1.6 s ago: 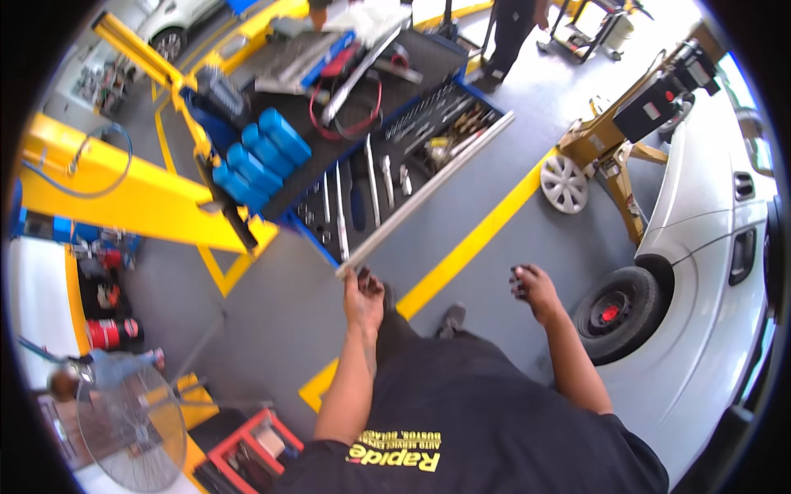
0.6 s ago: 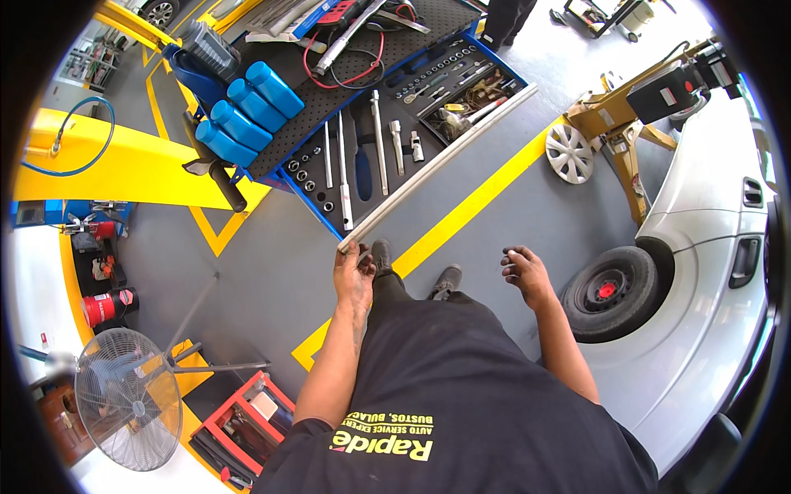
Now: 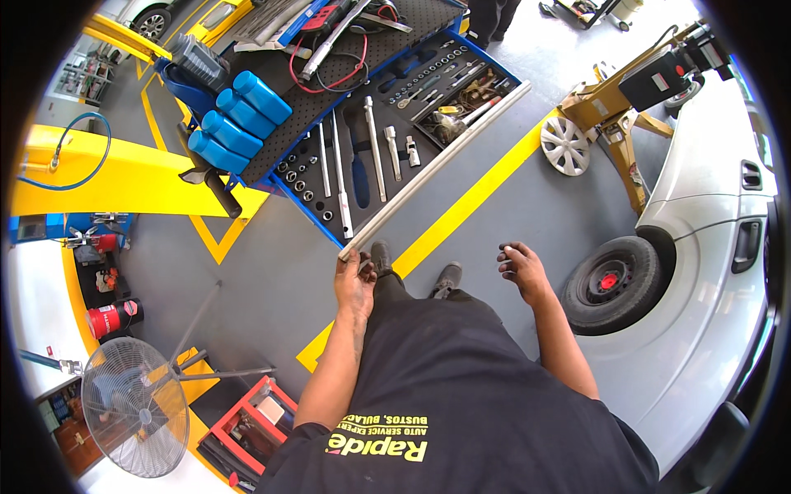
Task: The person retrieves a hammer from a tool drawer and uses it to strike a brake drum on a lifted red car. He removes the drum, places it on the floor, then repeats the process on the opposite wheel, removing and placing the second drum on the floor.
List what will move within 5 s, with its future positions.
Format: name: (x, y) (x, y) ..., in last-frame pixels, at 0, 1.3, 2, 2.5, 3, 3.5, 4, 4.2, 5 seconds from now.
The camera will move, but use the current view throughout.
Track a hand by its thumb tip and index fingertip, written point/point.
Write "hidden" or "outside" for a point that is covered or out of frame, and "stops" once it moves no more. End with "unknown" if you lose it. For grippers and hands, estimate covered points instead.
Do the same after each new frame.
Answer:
blue tool drawer with pliers and screwdrivers: hidden (364, 159) (391, 159) (402, 168) (414, 171) (388, 146) hidden hidden hidden
ball-peen hammer with wooden handle: hidden hidden (376, 150) (377, 148) (415, 167) (455, 364) (418, 479) outside outside
left hand: (350, 250)/(354, 250) (332, 174)/(336, 172) (370, 218)/(381, 219) (394, 240)/(408, 245) (407, 252)/(418, 264) (360, 204)/(359, 207) (435, 368)/(435, 364) (475, 417)/(475, 414) outside/(505, 490)
right hand: (507, 248)/(501, 249) (455, 262)/(451, 265) (402, 178)/(409, 178) (400, 173)/(406, 162) (447, 214)/(454, 206) (428, 390)/(446, 388) (390, 476)/(395, 476) outside outside

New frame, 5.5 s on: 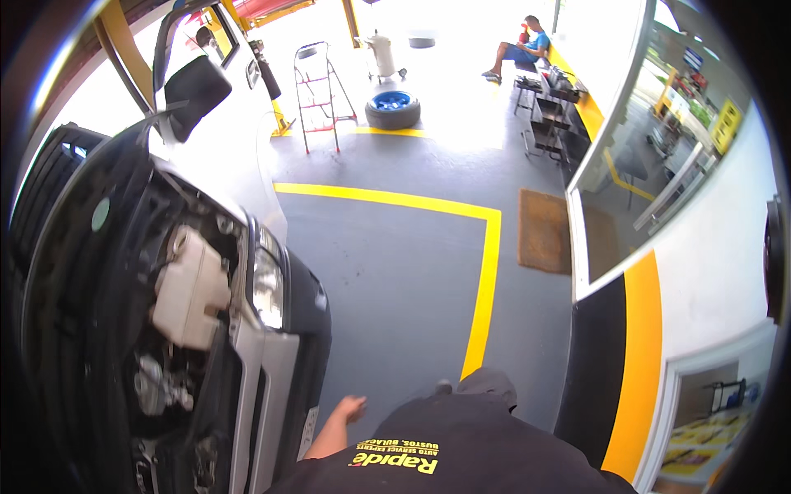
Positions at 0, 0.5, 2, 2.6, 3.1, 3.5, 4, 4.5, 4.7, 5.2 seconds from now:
ball-peen hammer with wooden handle: (513, 373) (531, 240) (279, 77) (223, 92) (223, 114) (223, 112) (207, 108) (212, 81) (208, 63) (212, 56)
left hand: (366, 397)/(365, 401) (389, 267)/(388, 275) (254, 115)/(255, 116) (252, 143)/(254, 146) (174, 150)/(174, 153) (178, 156)/(180, 159) (166, 133)/(167, 134) (199, 70)/(201, 69) (208, 49)/(209, 47) (212, 41)/(211, 39)
right hand: (518, 436)/(518, 438) (530, 250)/(531, 254) (280, 80)/(285, 83) (224, 96)/(228, 97) (225, 117)/(227, 117) (223, 113)/(227, 114) (206, 111)/(208, 112) (213, 83)/(214, 86) (210, 64)/(211, 65) (213, 55)/(215, 56)

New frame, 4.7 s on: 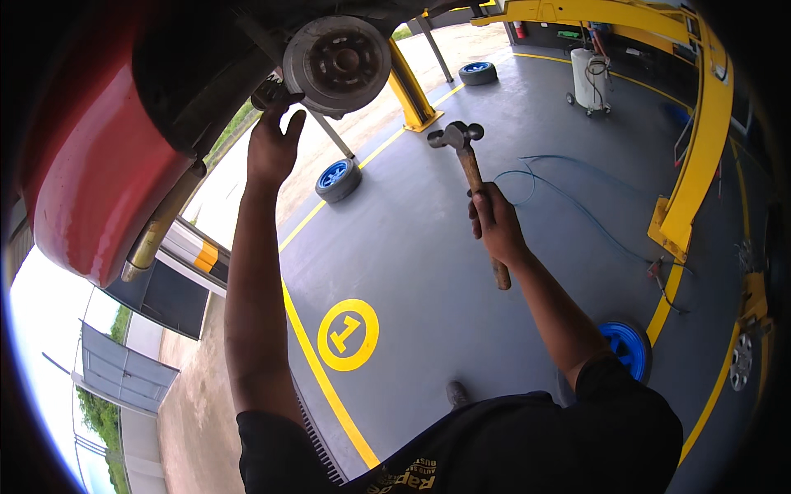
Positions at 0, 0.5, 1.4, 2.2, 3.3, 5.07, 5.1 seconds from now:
ball-peen hammer with wooden handle: (477, 191) (425, 139) (591, 30) hidden hidden hidden hidden
rusty round brake drum: (339, 63) (339, 63) (324, 82) (318, 88) (334, 69) (333, 78) (332, 78)
left hand: (301, 118)/(298, 102) (313, 51)/(309, 28) (258, 91)/(255, 81) (263, 87)/(250, 84) (284, 94)/(273, 104) (271, 113)/(278, 123) (271, 115)/(279, 124)
right hand: (478, 193)/(473, 204) (423, 129)/(419, 144) (587, 33)/(589, 23) (496, 37)/(479, 23) (356, 21)/(354, 20) (362, 21)/(357, 27) (362, 22)/(357, 29)

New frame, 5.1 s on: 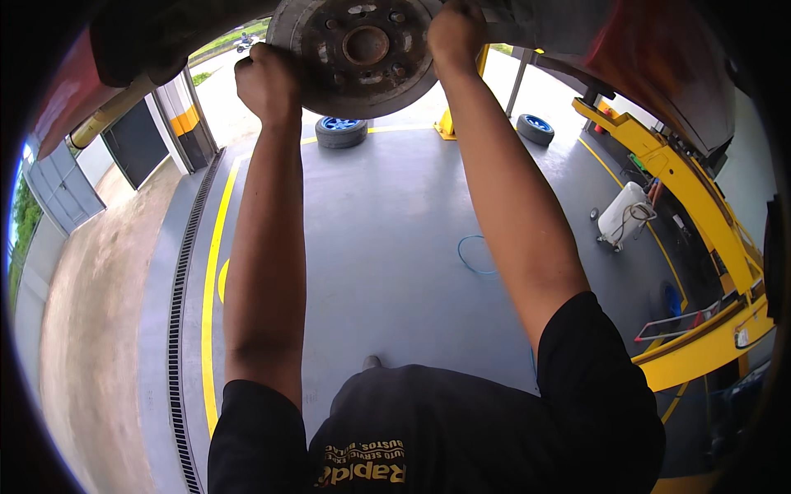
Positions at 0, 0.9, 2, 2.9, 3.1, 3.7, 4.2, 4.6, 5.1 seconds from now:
left hand: (257, 51)/(267, 63) (262, 28)/(263, 18) (268, 20)/(270, 0) (254, 41)/(258, 52) (250, 44)/(255, 57) (245, 40)/(253, 51) (252, 40)/(261, 50) (263, 58)/(276, 65) (260, 65)/(278, 72)
right hand: (455, 3)/(445, 7) outside outside outside outside/(433, 1) outside/(454, 1) outside outside outside

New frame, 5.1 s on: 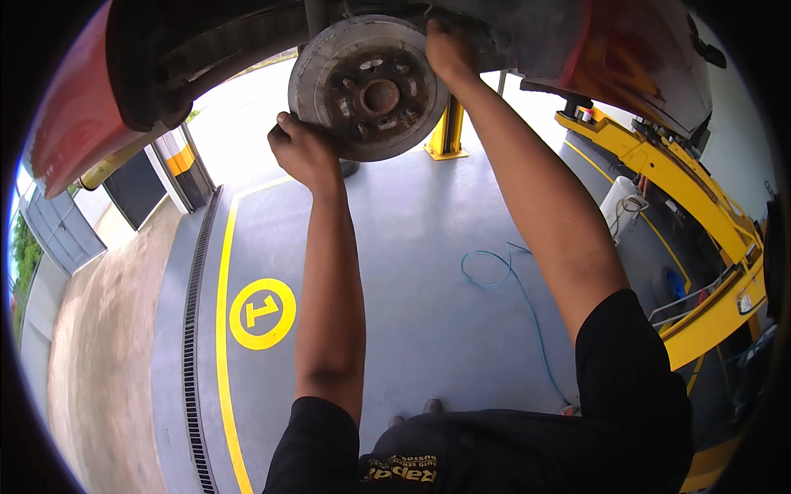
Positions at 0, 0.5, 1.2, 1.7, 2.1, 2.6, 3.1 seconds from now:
left hand: (275, 117)/(289, 122) (275, 118)/(291, 124) (285, 99)/(292, 119) (290, 93)/(295, 113) (272, 85)/(262, 100) (298, 49)/(294, 38) (293, 93)/(285, 73)
right hand: (427, 21)/(432, 26) (441, 12)/(442, 16) (449, 37)/(454, 31) (442, 53)/(434, 60) (440, 53)/(436, 51) (437, 67)/(439, 48) (421, 33)/(410, 16)

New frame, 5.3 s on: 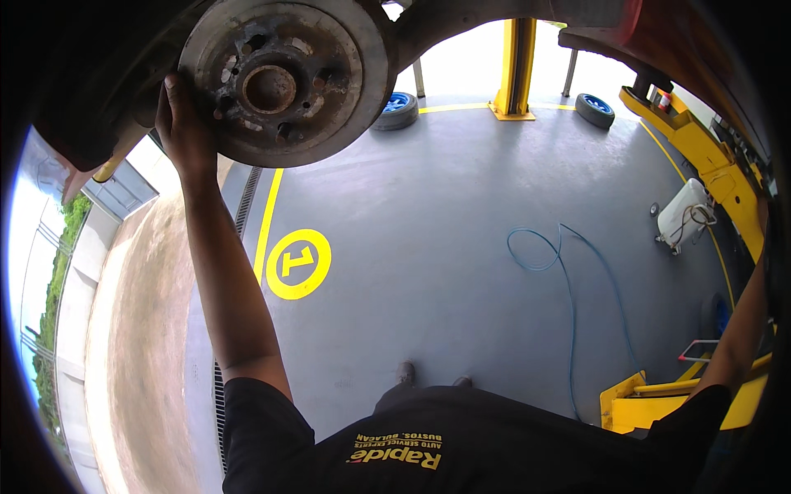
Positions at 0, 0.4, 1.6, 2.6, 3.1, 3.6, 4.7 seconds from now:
ball-peen hammer with wooden handle: hidden hidden (506, 241) (756, 165) hidden hidden hidden
rusty round brake drum: (282, 80) (285, 79) (302, 67) (237, 105) (287, 77) (314, 65) (295, 71)
left hand: (168, 82)/(194, 70) (174, 76)/(198, 66) (200, 56)/(216, 32) (194, 164)/(188, 155) (208, 134)/(231, 127) (232, 119)/(248, 126) (206, 111)/(215, 113)

